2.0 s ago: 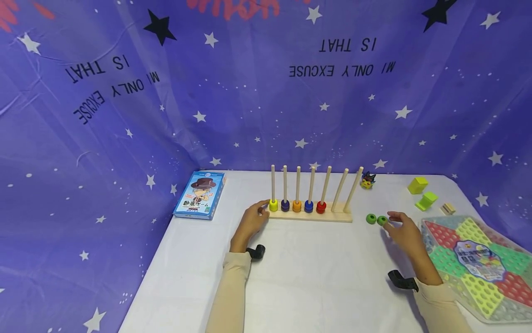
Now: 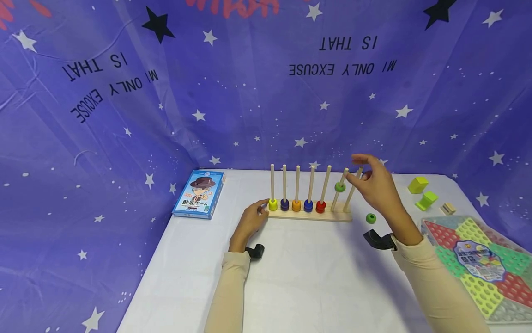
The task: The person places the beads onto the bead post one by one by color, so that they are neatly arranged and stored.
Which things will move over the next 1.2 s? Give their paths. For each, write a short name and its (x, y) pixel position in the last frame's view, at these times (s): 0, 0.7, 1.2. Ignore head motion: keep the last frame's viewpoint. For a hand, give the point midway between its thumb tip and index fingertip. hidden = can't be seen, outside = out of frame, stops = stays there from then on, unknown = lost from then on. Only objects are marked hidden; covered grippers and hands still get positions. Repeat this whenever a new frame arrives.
right hand: (350, 166) (377, 207) (374, 217)

